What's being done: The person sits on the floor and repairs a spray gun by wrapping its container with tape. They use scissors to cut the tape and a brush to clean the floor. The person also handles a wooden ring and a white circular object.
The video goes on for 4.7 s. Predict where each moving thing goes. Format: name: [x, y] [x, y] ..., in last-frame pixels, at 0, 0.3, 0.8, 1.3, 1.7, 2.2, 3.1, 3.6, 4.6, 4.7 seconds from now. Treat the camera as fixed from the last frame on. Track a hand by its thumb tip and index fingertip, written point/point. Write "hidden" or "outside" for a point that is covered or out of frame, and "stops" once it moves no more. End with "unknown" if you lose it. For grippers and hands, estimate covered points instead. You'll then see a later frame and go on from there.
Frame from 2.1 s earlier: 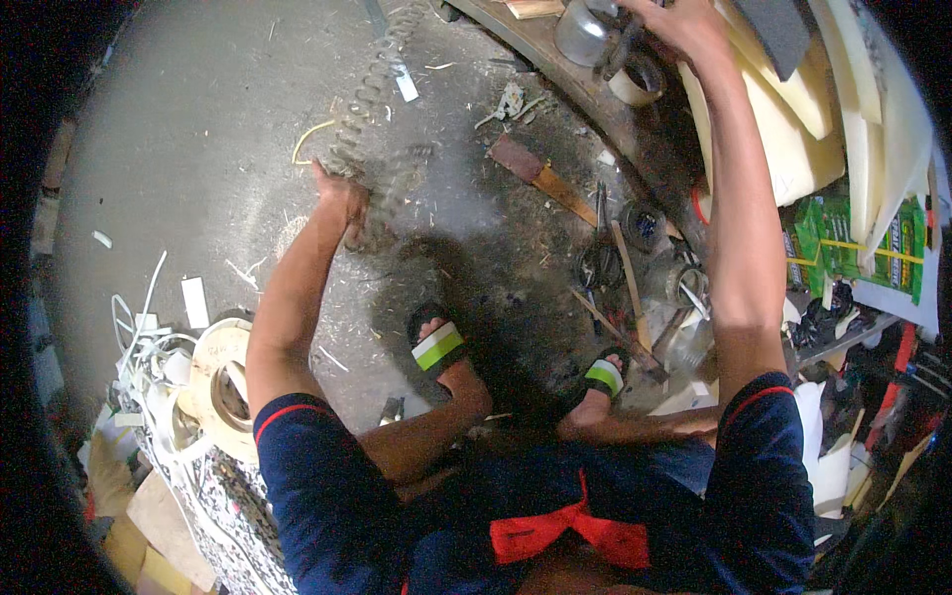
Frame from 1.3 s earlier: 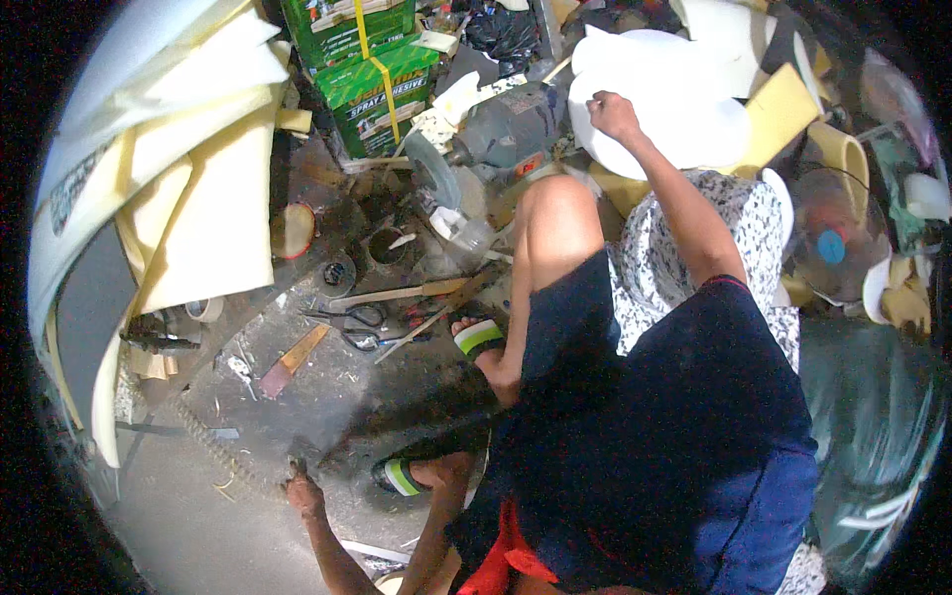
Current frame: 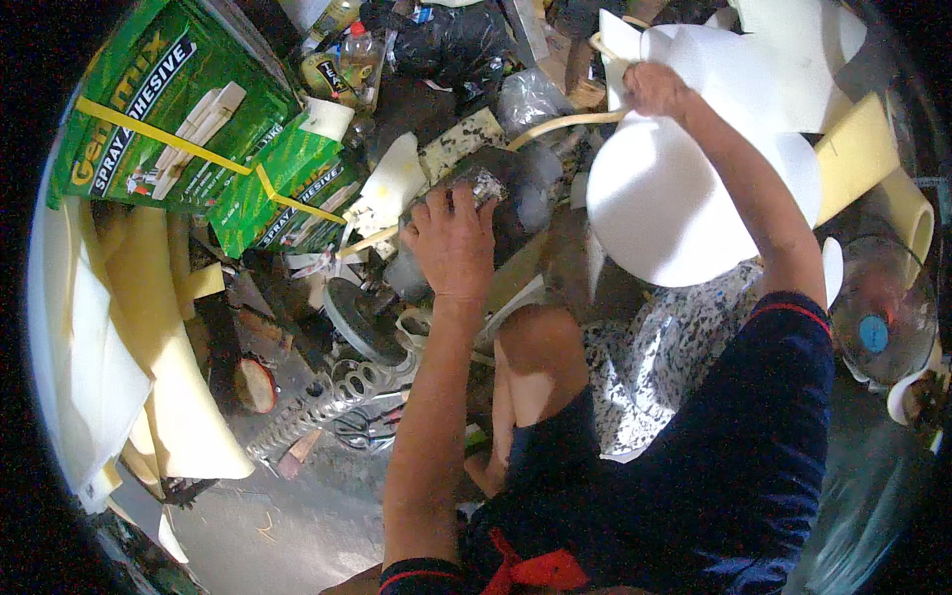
small metal air nozzle: hidden hidden hidden hidden hidden hidden hidden hidden [597, 34] [552, 55]
left hand: [486, 204]/[460, 191] [485, 204]/[458, 192] [485, 206]/[458, 191] [482, 207]/[456, 196] [480, 207]/[453, 195] [480, 208]/[454, 197] [482, 206]/[455, 194] [479, 209]/[454, 197] [470, 203]/[448, 189] [446, 248]/[437, 229]
right hand: [637, 98]/[638, 86] [629, 97]/[618, 85] [695, 89]/[702, 89] [624, 89]/[639, 78] [605, 84]/[615, 73] [635, 62]/[645, 55] [609, 76]/[616, 68] [624, 71]/[622, 64] [613, 50]/[601, 33] [582, 68]/[563, 46]

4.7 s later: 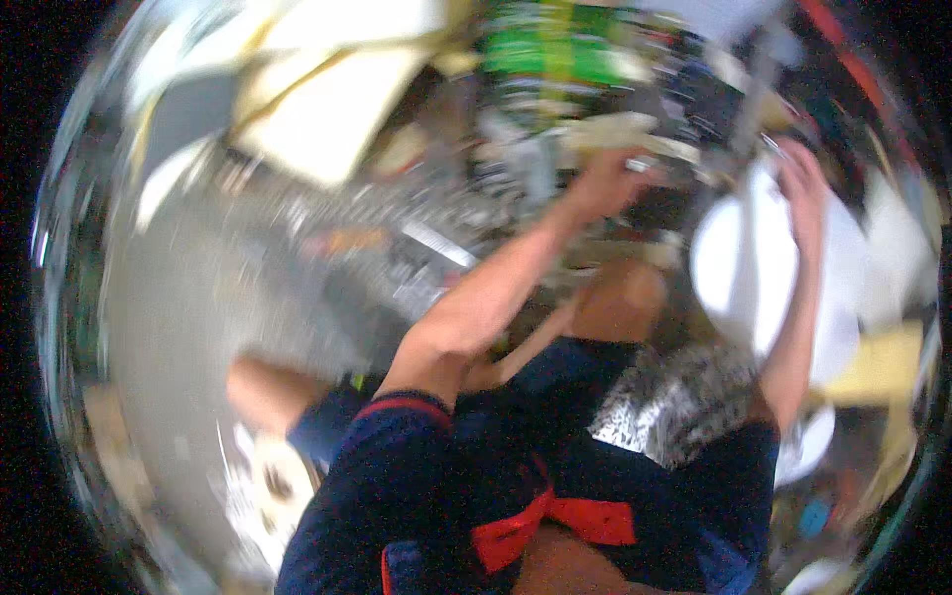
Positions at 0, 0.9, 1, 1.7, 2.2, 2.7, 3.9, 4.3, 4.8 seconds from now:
coiled air hose: [379, 205] [317, 265] [313, 278] [365, 275] [348, 243] [346, 244] [337, 241] [309, 243] [283, 224]
small metal air nozzle: [771, 144] [300, 369] [297, 370] [332, 368] [368, 338] [380, 316] hidden hidden [287, 342]
left hand: [653, 180]/[647, 171] [296, 377]/[307, 362] [298, 378]/[311, 371] [350, 365]/[359, 345] [357, 345]/[382, 339] [369, 311]/[376, 309] [276, 506]/[271, 504] [324, 482]/[343, 489] [346, 463]/[346, 476]
right hand: [780, 160]/[776, 145] [283, 362]/[283, 353] [286, 366]/[284, 357] [304, 372]/[316, 368] [353, 336]/[374, 326] [360, 307]/[376, 308] [349, 379]/[352, 374] [318, 399]/[316, 393] [289, 347]/[287, 337]

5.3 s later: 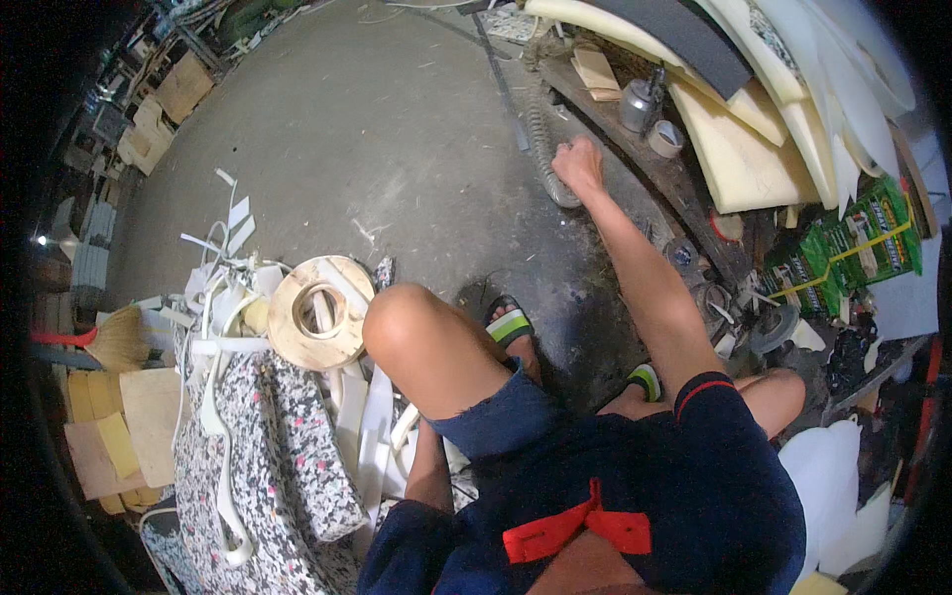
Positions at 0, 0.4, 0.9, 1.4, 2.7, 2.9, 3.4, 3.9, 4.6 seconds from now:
coiled air hose: [543, 156] [547, 146] [546, 144] [527, 107] [493, 127] [488, 150] [556, 225] [569, 231] [568, 240]
small metal air nozzle: [567, 147] [544, 136] [519, 124] [496, 114] [418, 158] [424, 208] hidden hidden hidden
left hand: [428, 372]/[416, 374] [422, 372]/[413, 374] [347, 258]/[372, 248] [481, 241]/[472, 259] [511, 249]/[483, 217] [496, 267]/[482, 238] [450, 262]/[444, 244] [455, 253]/[447, 241] [483, 244]/[471, 233]
right hand: [561, 147]/[568, 146] [568, 146]/[574, 144] [566, 147]/[571, 150] [492, 118]/[493, 116] [413, 178]/[407, 172] [418, 220]/[413, 211] [615, 306]/[611, 309] [645, 315]/[645, 318] [620, 350]/[628, 354]

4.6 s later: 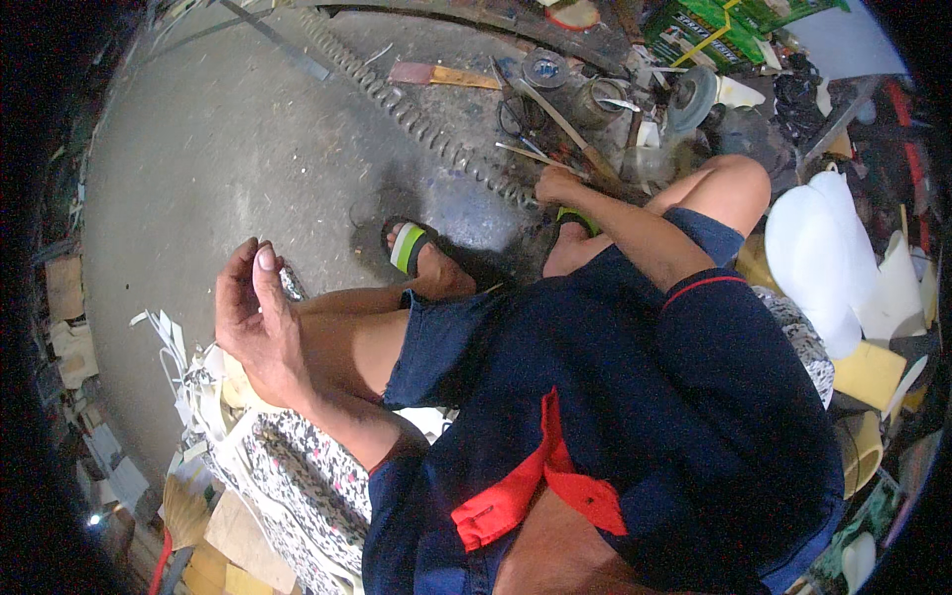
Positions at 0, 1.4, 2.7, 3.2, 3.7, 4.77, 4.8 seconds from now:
coiled air hose: [416, 125] [346, 172] [308, 109] [306, 126] [297, 143] [327, 161] [323, 158]
small metal air nozzle: hidden [405, 248] [330, 207] [343, 193] [349, 219] [353, 250] [355, 250]
left hand: [259, 251]/[253, 243] [176, 415]/[177, 400] [191, 428]/[189, 392] [199, 453]/[197, 427] [321, 315]/[327, 311] [333, 253]/[339, 255] [334, 253]/[340, 254]
right hand: [536, 194]/[548, 193] [393, 263]/[399, 265] [335, 226]/[329, 221] [340, 207]/[331, 195] [350, 236]/[338, 210] [357, 258]/[355, 245] [359, 260]/[359, 247]

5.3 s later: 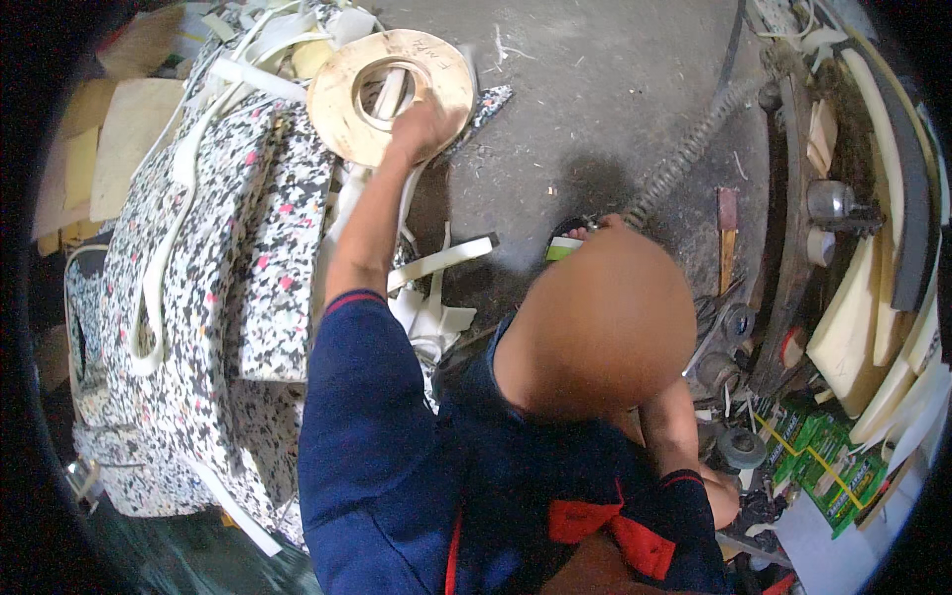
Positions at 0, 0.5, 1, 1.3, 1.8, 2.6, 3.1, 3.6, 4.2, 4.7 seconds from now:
coiled air hose: [684, 156] [660, 160] [627, 134] [609, 109] [626, 107] [665, 45] [646, 45] [528, 55] [738, 150] [774, 195]
small metal air nozzle: [554, 214] [528, 212] [497, 113] [448, 122] hidden hidden hidden hidden hidden hidden
stack of wooden rings: [391, 97] [396, 98] [362, 180] [365, 209] [359, 218] [358, 215] [358, 210] [359, 214] [368, 213] [407, 192]
speckled foam scrap: [488, 107] [488, 107] [488, 107] [442, 95] [461, 69] [540, 24] [485, 14] [417, 69] [718, 112] [754, 185]
left hand: [462, 115]/[427, 102] [448, 85]/[426, 102] [404, 228]/[380, 211] [417, 264]/[388, 242] [413, 259]/[381, 247] [414, 267]/[382, 250] [418, 265]/[386, 240] [414, 263]/[385, 244] [414, 258]/[385, 218] [490, 249]/[475, 211]
right hand: [587, 239]/[599, 231] [524, 223]/[533, 215] [496, 131]/[497, 117] [454, 129]/[457, 111] [475, 108]/[474, 106] [553, 50]/[551, 45] [508, 31]/[518, 33] [449, 94]/[449, 94] [697, 133]/[700, 135] [734, 195]/[741, 199]

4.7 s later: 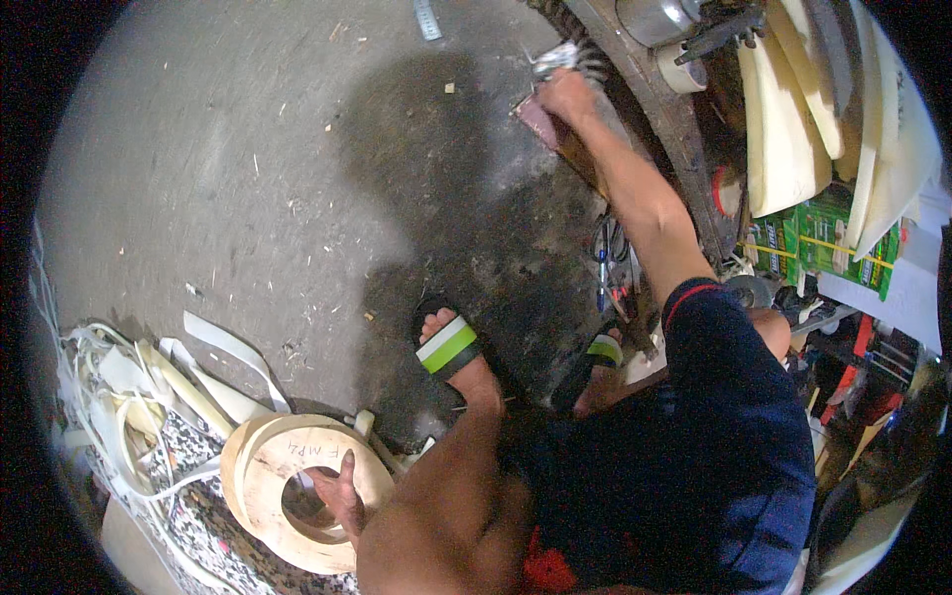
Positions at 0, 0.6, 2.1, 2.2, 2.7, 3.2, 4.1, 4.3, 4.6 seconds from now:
coiled air hose: [583, 48] [543, 85] [421, 160] [381, 176] [324, 88] [269, 83] [190, 200] [179, 175] outside
stack of wooden rings: [305, 491] [309, 492] [306, 480] [309, 478] [312, 483] [315, 482] [301, 475] [291, 477] [285, 477]
speckled foam scrap: [553, 61] [488, 124] [324, 322] [290, 340] [216, 295] [162, 255] [92, 373] [81, 445] [81, 445]
left hand: [390, 401]/[347, 389] [462, 322]/[445, 306] [354, 446]/[319, 446] [353, 441]/[318, 444] [356, 449]/[314, 446] [360, 450]/[321, 449] [338, 438]/[316, 439] [336, 436]/[315, 435] [336, 435]/[317, 429]
right hand: [540, 89]/[550, 83] [545, 136]/[530, 123] [380, 302]/[346, 302] [342, 314]/[309, 327] [245, 227]/[237, 217] [183, 221]/[187, 212] [123, 418]/[99, 363] [155, 396]/[139, 350] [334, 52]/[356, 42]

